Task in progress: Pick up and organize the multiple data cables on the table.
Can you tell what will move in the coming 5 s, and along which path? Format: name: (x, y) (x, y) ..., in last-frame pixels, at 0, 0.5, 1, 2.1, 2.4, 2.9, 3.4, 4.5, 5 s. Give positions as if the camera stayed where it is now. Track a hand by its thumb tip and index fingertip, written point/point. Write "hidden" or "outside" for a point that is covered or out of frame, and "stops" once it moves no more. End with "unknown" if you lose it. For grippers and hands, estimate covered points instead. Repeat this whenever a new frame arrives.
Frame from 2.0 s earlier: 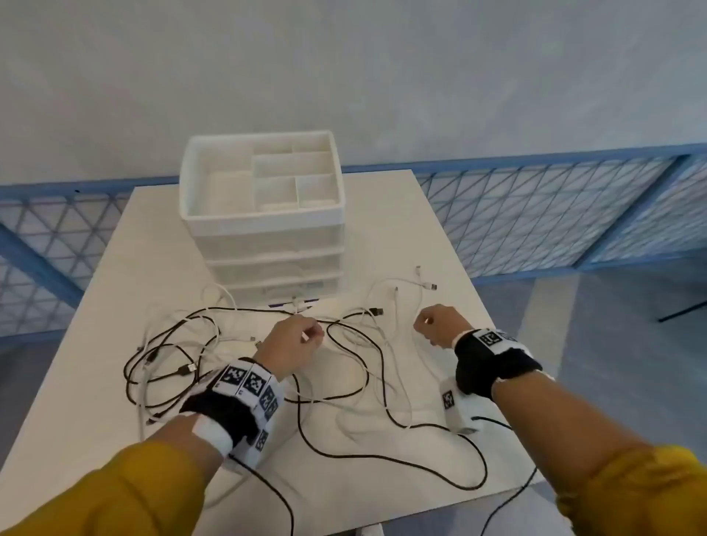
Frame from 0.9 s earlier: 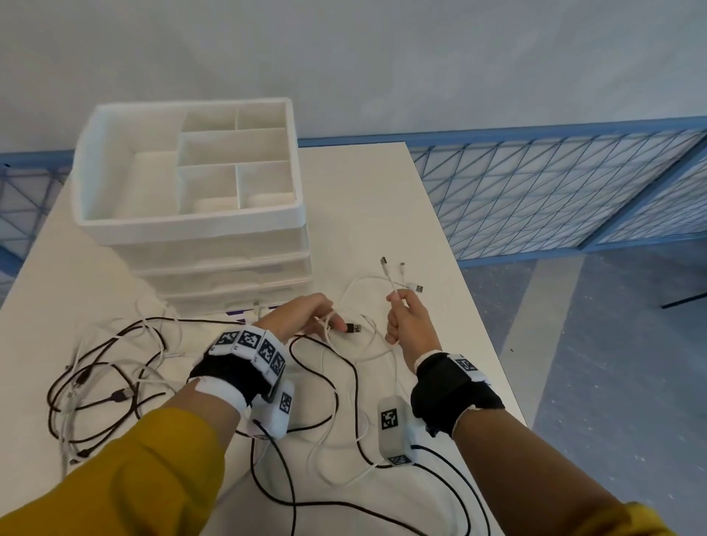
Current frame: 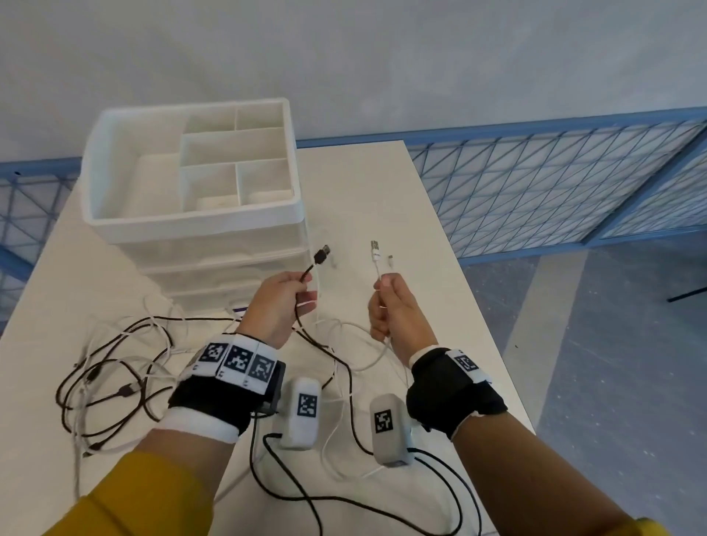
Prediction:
bunch of black and white data cables: (320, 348) (300, 356) (289, 362) (165, 405) (165, 407) (190, 398) (194, 393) (190, 397) (168, 393)
left hand: (305, 281)/(316, 279) (284, 284)/(294, 299) (270, 276)/(279, 291) (268, 340)/(271, 326) (274, 370)/(273, 339) (155, 402)/(174, 378) (142, 348)/(143, 347) (159, 310)/(174, 313) (170, 324)/(199, 304)
right hand: (381, 280)/(376, 294) (329, 283)/(322, 298) (318, 353)/(322, 374) (267, 334)/(252, 333) (255, 349)/(244, 352) (250, 341)/(261, 362) (248, 398)/(258, 383) (217, 317)/(213, 340) (174, 331)/(160, 335)

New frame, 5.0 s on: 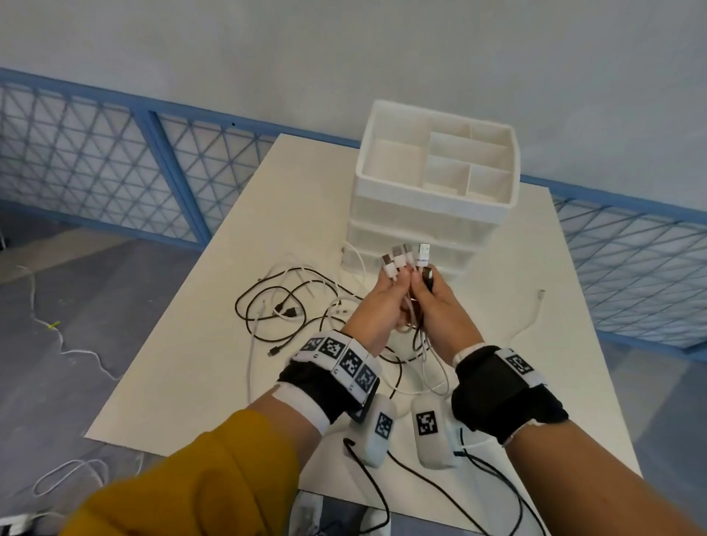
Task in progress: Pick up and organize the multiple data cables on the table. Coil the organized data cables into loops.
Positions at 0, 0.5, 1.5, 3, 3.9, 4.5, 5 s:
bunch of black and white data cables: (381, 315) (388, 321) (403, 318) (412, 311) (427, 288) (456, 296) (449, 268)
left hand: (407, 265)/(416, 259) (311, 320)/(318, 317) (333, 265)/(319, 282) (342, 270)/(326, 269) (431, 235)/(436, 232) (498, 239)/(510, 234) (441, 137)/(446, 174)
right hand: (409, 270)/(394, 270) (444, 229)/(438, 240) (460, 232)/(451, 243) (430, 260)/(424, 272) (437, 225)/(427, 229) (452, 274)/(441, 234) (432, 257)/(434, 264)

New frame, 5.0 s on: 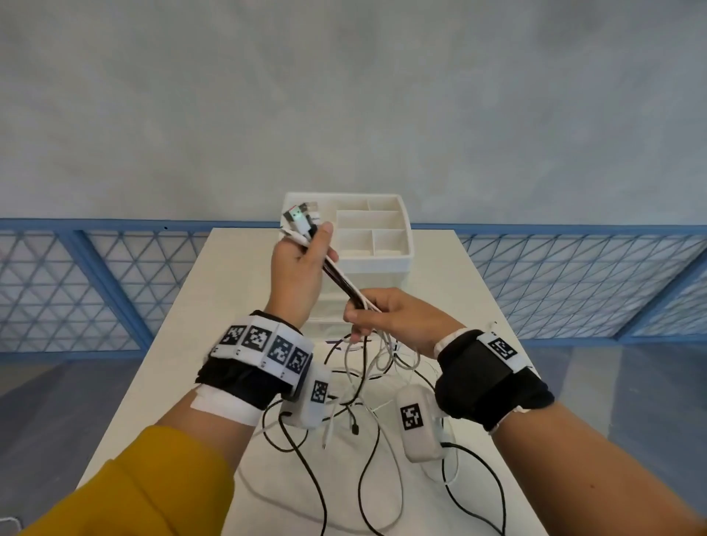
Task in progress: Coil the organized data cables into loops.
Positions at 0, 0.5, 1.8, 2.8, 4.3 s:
bunch of black and white data cables: (359, 320) (372, 330) (355, 282) (307, 275) (301, 256)
left hand: (327, 224)/(337, 249) (311, 278)/(286, 298) (327, 222)/(320, 243) (327, 252)/(319, 252) (300, 171)/(291, 211)
right hand: (344, 314)/(346, 320) (357, 278)/(367, 296) (410, 290)/(391, 234) (320, 264)/(314, 273) (296, 316)/(295, 281)

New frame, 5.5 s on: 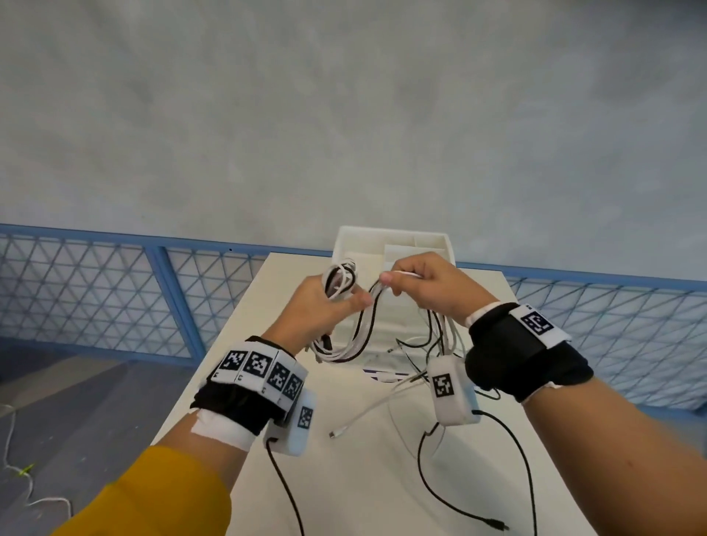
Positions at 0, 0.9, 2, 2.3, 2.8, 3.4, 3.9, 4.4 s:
bunch of black and white data cables: (348, 315) (346, 283) (336, 296) (330, 286) (326, 278) (304, 269) (333, 278) (342, 326)
left hand: (372, 294)/(354, 303) (355, 250)/(343, 267) (343, 261)/(338, 283) (339, 255)/(332, 275) (326, 224)/(330, 253) (289, 203)/(294, 238) (331, 215)/(330, 249) (372, 317)/(347, 326)
right hand: (378, 273)/(398, 294) (417, 347)/(412, 315) (369, 297)/(361, 296) (378, 279)/(363, 294) (356, 343)/(358, 309) (407, 367)/(438, 314) (339, 355)/(336, 343) (369, 318)/(385, 330)

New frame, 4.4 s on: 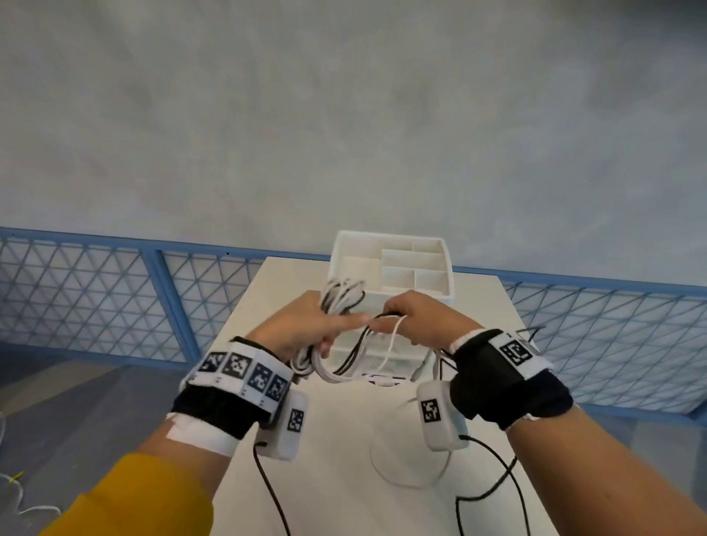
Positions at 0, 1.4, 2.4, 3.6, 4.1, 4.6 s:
bunch of black and white data cables: (340, 329) (352, 334) (328, 299) (349, 308) (298, 301) (330, 297)
left hand: (370, 321)/(346, 329) (378, 332)/(381, 315) (339, 280)/(340, 272) (365, 285)/(351, 291) (301, 279)/(289, 285) (354, 287)/(348, 292)
right hand: (367, 322)/(383, 333) (358, 299)/(361, 306) (448, 343)/(461, 350) (398, 358)/(402, 359) (427, 384)/(422, 386) (439, 299)/(434, 293)

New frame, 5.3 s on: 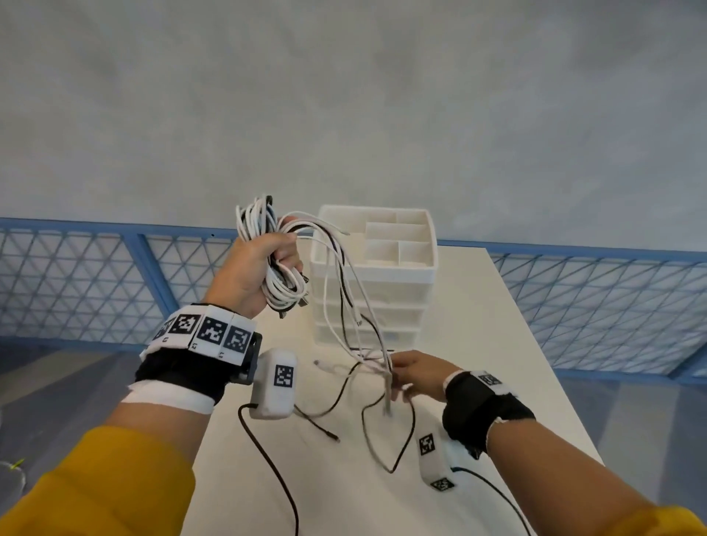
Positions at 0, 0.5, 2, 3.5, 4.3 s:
bunch of black and white data cables: (282, 256) (295, 261) (301, 267) (272, 262) (328, 321)
left hand: (296, 237)/(282, 242) (310, 241)/(302, 241) (322, 255)/(317, 256) (288, 218)/(274, 240) (360, 315)/(363, 305)
right hand: (387, 377)/(384, 384) (456, 353)/(451, 349) (356, 277)/(361, 291) (339, 351)/(346, 360) (346, 303)/(340, 309)

